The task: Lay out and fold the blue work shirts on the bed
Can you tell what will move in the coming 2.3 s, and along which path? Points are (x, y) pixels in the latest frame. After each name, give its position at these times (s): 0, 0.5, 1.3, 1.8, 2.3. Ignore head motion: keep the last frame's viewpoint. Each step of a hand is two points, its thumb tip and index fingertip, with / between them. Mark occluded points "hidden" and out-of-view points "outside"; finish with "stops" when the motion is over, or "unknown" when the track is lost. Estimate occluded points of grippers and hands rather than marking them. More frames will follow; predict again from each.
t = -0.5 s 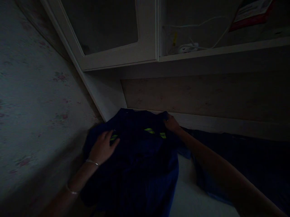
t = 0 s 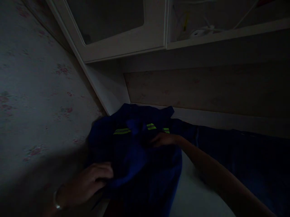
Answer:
navy work shirt with wide reflective stripe: (138, 164) (132, 160) (144, 159) (145, 157) (151, 147)
left hand: (107, 174)/(112, 171) (94, 195)/(96, 185) (137, 123)/(134, 121) (145, 118)/(142, 118) (152, 112)/(147, 108)
right hand: (154, 148)/(150, 144) (161, 179)/(144, 169) (165, 132)/(166, 130) (215, 153)/(211, 157) (222, 155)/(217, 156)

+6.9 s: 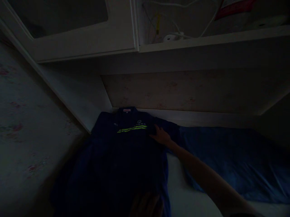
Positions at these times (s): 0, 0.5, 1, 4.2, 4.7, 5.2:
lighter blue work shirt with thin stripe: (229, 160) (229, 160) (247, 164) (136, 156) (133, 167) (126, 165)
right hand: (151, 134)/(156, 126) (174, 132)/(173, 131) (201, 135)/(200, 135) (168, 130)/(172, 124) (166, 176)/(167, 182) (170, 213)/outside

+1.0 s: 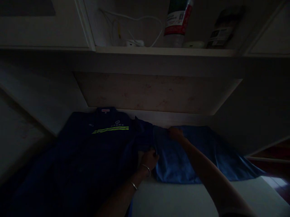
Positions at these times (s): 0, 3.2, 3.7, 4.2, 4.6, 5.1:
lighter blue work shirt with thin stripe: (197, 154) (103, 156) (97, 167) (90, 166) (85, 166) (89, 159)
left hand: (158, 157)/(159, 156) (76, 160)/(77, 151) unknown
right hand: (169, 132)/(169, 133) (140, 129)/(146, 123) (131, 172)/(132, 178) (129, 207)/(131, 211) (126, 202)/(132, 207) (145, 167)/(146, 175)

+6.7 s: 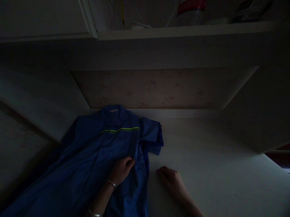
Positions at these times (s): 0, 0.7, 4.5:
lighter blue work shirt with thin stripe: (97, 166) (97, 166) (172, 164)
left hand: (135, 160)/(134, 165) (135, 160)/(134, 165) (131, 121)/(128, 117)

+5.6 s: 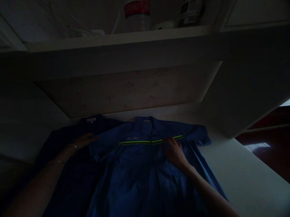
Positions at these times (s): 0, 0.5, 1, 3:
lighter blue work shirt with thin stripe: (152, 170) (149, 175) (150, 176) (160, 176)
left hand: (99, 137)/(95, 139) (89, 134)/(91, 135) (100, 145)/(94, 148) (134, 149)/(134, 141)
right hand: (164, 144)/(163, 140) (157, 153)/(155, 152) (157, 153)/(155, 153) (199, 120)/(200, 123)

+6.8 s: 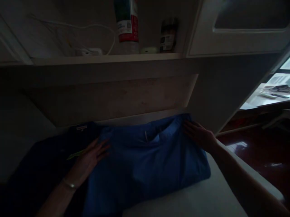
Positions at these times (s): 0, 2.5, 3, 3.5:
navy work shirt with white chest logo: (50, 166) (66, 203) (100, 194) (134, 185)
lighter blue work shirt with thin stripe: (150, 163) (160, 149) stops
right hand: (194, 127)/(190, 118) (122, 142)/(122, 145) unknown

